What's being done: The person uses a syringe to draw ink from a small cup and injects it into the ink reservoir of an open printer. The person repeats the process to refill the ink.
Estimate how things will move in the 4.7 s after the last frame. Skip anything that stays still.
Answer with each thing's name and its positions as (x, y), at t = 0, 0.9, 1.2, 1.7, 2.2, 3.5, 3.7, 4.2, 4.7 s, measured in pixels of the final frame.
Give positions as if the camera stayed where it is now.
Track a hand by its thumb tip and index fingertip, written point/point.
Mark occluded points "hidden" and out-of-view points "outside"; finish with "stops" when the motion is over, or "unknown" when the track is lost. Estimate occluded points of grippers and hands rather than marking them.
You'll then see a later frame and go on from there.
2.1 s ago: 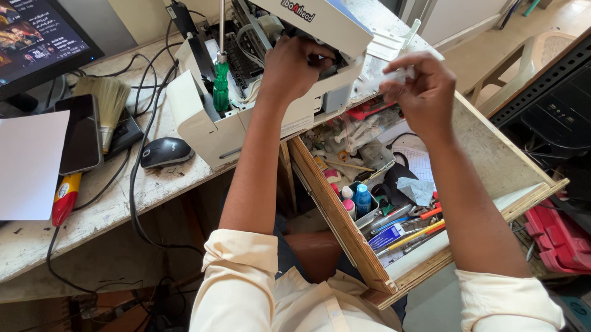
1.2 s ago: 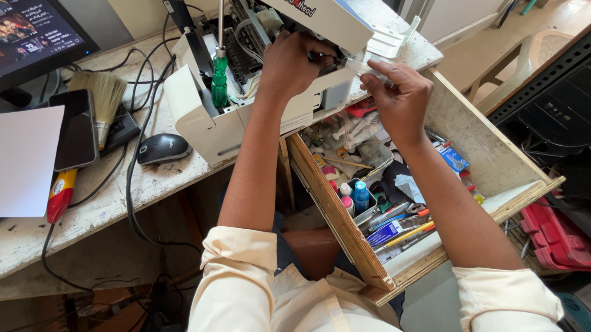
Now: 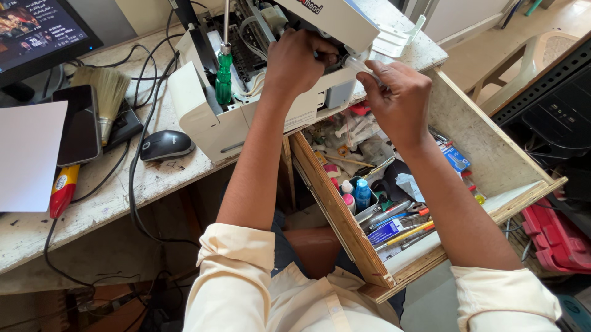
clear plastic syringe: (367, 70) (359, 65) (376, 62) (376, 60) (373, 62) (380, 62) stops
left hand: (325, 57)/(332, 56) (326, 56)/(337, 57) (327, 56)/(336, 57) (328, 55)/(336, 56) (326, 54)/(336, 57) (311, 60)/(273, 49) (317, 60)/(271, 38) (313, 60)/(270, 48) (308, 61)/(269, 51)
right hand: (360, 75)/(366, 61) (363, 69)/(365, 65) (369, 57)/(381, 48) (385, 68)/(391, 53) (385, 55)/(384, 60) (391, 69)/(401, 58) (393, 68)/(402, 57) (387, 70)/(398, 59) (391, 68)/(399, 64)

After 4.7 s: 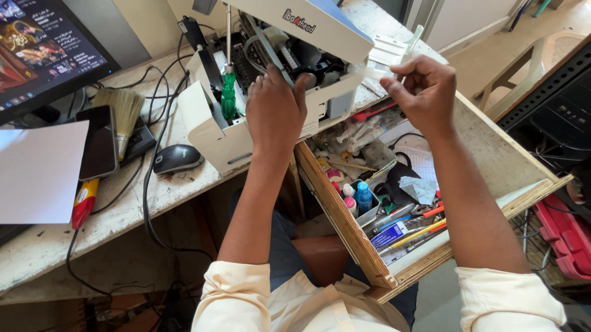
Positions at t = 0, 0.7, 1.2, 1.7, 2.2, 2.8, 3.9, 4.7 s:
left hand: (306, 75)/(270, 68) (303, 82)/(264, 63) (306, 70)/(260, 58) (301, 71)/(263, 61) stops
right hand: (385, 78)/(393, 75) (387, 79)/(397, 77) (389, 81)/(399, 79) (391, 78)/(403, 77) (393, 77)/(408, 79) (393, 77)/(415, 82) (391, 82)/(427, 89) (391, 82)/(431, 89)

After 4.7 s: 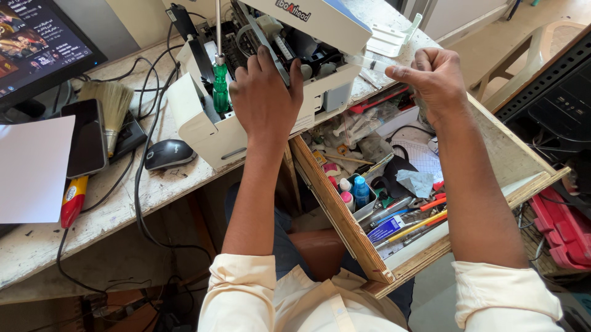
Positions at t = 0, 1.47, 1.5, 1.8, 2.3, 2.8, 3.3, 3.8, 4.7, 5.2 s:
right hand: (389, 71)/(430, 77) (393, 71)/(430, 80) (395, 71)/(429, 79) (398, 67)/(433, 72) (397, 68)/(436, 74) (397, 69)/(440, 75) (397, 69)/(442, 75) (397, 69)/(444, 74) stops

